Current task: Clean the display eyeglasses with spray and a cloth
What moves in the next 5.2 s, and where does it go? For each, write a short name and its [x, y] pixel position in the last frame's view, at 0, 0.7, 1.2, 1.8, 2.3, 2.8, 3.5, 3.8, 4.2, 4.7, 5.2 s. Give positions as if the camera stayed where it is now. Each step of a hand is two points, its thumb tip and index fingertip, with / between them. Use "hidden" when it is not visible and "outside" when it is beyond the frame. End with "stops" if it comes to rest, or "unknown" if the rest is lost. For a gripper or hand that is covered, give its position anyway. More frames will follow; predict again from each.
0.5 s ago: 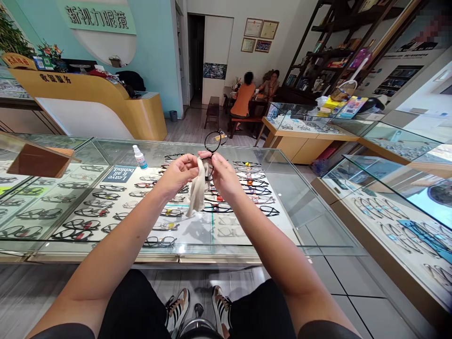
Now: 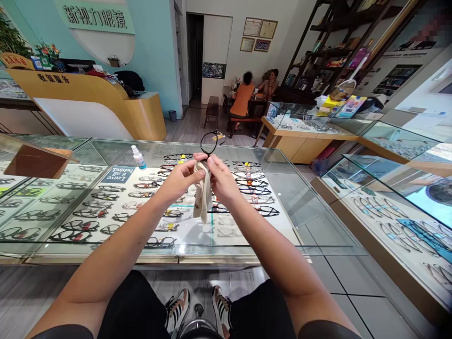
black round-framed eyeglasses: [208, 156] [212, 154] [210, 155] [208, 156] [204, 158] [207, 156] [205, 159] [208, 157] [205, 158] [200, 169] [200, 170]
beige cleaning cloth: [203, 190] [199, 185] [202, 187] [203, 186] [199, 188] [200, 188] [195, 188] [200, 186] [191, 177] [185, 178] [184, 180]
left hand: [211, 176]/[204, 174] [205, 167]/[211, 164] [214, 173]/[208, 167] [213, 171]/[207, 174] [205, 163]/[200, 173] [206, 166]/[203, 178] [202, 161]/[203, 167] [200, 160]/[200, 174] [188, 151]/[197, 162] [187, 152]/[190, 168] [198, 163]/[196, 164]
right hand: [208, 157]/[198, 161] [211, 154]/[202, 160] [210, 155]/[198, 158] [208, 157]/[196, 160] [202, 161]/[187, 164] [208, 157]/[195, 159] [203, 161]/[192, 165] [207, 158]/[197, 161] [209, 158]/[200, 164] [199, 167]/[197, 177] [200, 168]/[196, 178]

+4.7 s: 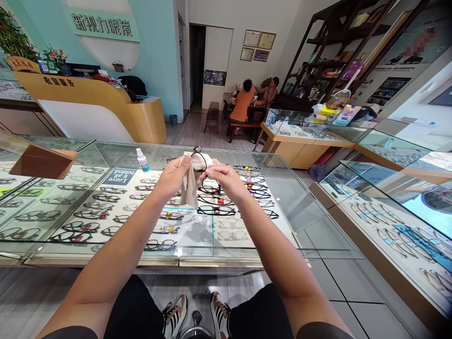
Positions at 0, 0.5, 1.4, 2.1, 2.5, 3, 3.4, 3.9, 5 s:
left hand: [192, 156]/[194, 170] [203, 166]/[200, 167] [209, 173]/[195, 169] [198, 160]/[198, 166] [206, 170]/[198, 167] [201, 161]/[195, 169] [204, 169]/[199, 166] [199, 159]/[194, 169] [196, 157]/[192, 169]
right hand: [204, 170]/[201, 179] [205, 170]/[200, 180] [198, 177]/[194, 189] [207, 165]/[203, 177] [204, 170]/[200, 183] [202, 173]/[198, 186] [206, 168]/[203, 182] [202, 173]/[197, 187] [202, 171]/[199, 185]

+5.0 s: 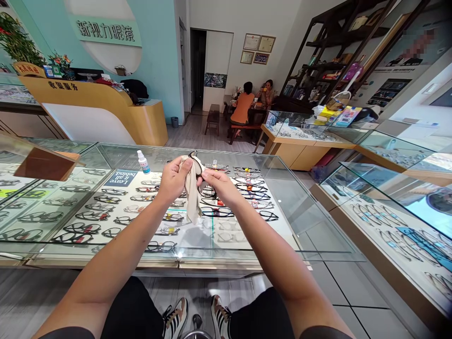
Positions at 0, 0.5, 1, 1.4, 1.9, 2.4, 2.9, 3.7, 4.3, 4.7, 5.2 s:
black round-framed eyeglasses: [201, 176] [202, 175] [201, 174] [216, 161] [217, 161] [218, 162] [219, 162] [212, 173] [205, 139] [225, 85] [226, 98]
beige cleaning cloth: [191, 187] [193, 184] [189, 182] [157, 169] [129, 164] [116, 158] [137, 183] [137, 183] [137, 183] hidden hidden
left hand: [195, 159]/[192, 171] [207, 173]/[194, 168] [184, 153]/[186, 164] [151, 142]/[146, 151] [113, 146]/[111, 147] [122, 156]/[119, 158] [165, 148]/[164, 153] [209, 176]/[199, 158] [201, 149]/[179, 131] [216, 106]/[183, 71] [210, 118]/[188, 89]
right hand: [201, 173]/[198, 187] [202, 172]/[198, 186] [204, 170]/[197, 182] [221, 157]/[215, 168] [221, 157]/[216, 167] [222, 156]/[217, 166] [222, 157]/[217, 168] [213, 166]/[213, 179] [213, 151]/[225, 132] [239, 107]/[255, 78] [240, 118]/[254, 93]

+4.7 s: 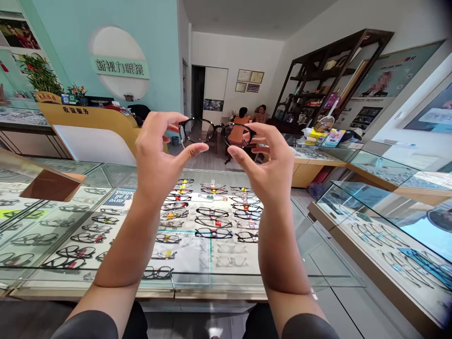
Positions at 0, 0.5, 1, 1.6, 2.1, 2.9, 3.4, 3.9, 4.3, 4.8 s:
black round-framed eyeglasses: [218, 132] [219, 140] [216, 138] [216, 137] [214, 138] [209, 138] [209, 138] [209, 138] [214, 138] [219, 139]
left hand: [211, 148]/[186, 121] [207, 155]/[190, 133] [203, 149]/[186, 131] [202, 148]/[182, 132] [202, 148]/[182, 133] [198, 152]/[178, 131] [197, 152]/[178, 131] [192, 151]/[178, 133] [202, 148]/[182, 133] [208, 149]/[189, 134]
right hand: [229, 147]/[241, 126] [230, 154]/[240, 136] [234, 154]/[241, 134] [235, 153]/[242, 138] [234, 153]/[239, 139] [233, 155]/[235, 139] [233, 155]/[236, 136] [234, 153]/[237, 140] [236, 153]/[240, 139] [240, 152]/[243, 138]

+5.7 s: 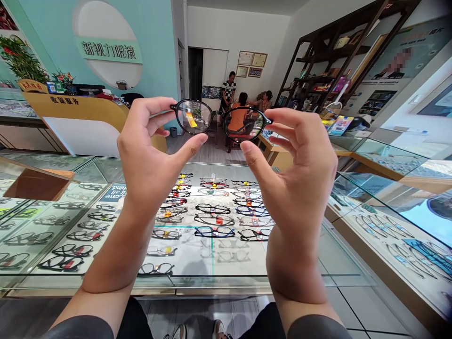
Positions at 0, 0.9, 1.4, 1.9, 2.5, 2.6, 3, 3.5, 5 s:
black round-framed eyeglasses: [219, 120] [219, 116] [230, 120] [230, 120] [221, 117] [223, 119] [224, 119] [224, 136] [217, 186]
left hand: [213, 136]/[181, 102] [210, 129]/[179, 99] [213, 136]/[171, 103] [219, 148]/[172, 102] [209, 136]/[180, 99] [211, 137]/[183, 100] [214, 140]/[187, 104] [214, 144]/[195, 117] [204, 184]/[203, 185]
right hand: [250, 143]/[259, 117] [278, 128]/[270, 118] [285, 121]/[268, 111] [281, 117]/[272, 117] [277, 123]/[265, 110] [278, 123]/[264, 110] [276, 121]/[263, 112] [239, 135]/[236, 128] [217, 181]/[217, 182]

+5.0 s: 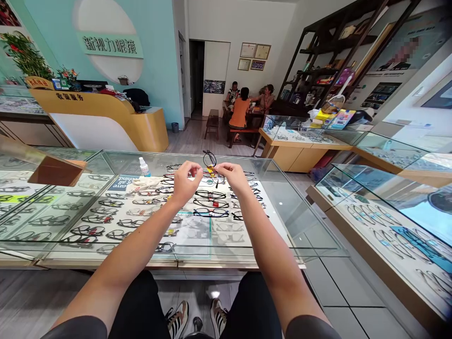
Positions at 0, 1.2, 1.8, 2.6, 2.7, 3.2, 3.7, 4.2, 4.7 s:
black round-framed eyeglasses: [210, 169] [202, 168] [206, 182] [210, 189] stops
clear-framed eyeglasses: hidden hidden hidden hidden hidden [208, 180] [210, 160] [212, 159] [206, 165]
left hand: [201, 170]/[200, 172] [200, 169]/[200, 172] [209, 182]/[208, 185] [210, 185]/[208, 190] [211, 185]/[210, 189] [214, 185]/[212, 191] [208, 170]/[212, 164] [207, 170]/[212, 167] [207, 169]/[206, 169]
right hand: [213, 168]/[213, 169] [221, 163]/[221, 169] [233, 157]/[235, 163] [225, 160]/[225, 165] [224, 162]/[222, 166] [223, 163]/[219, 165] [225, 162]/[225, 165] [214, 163]/[213, 167] [207, 167]/[208, 172]

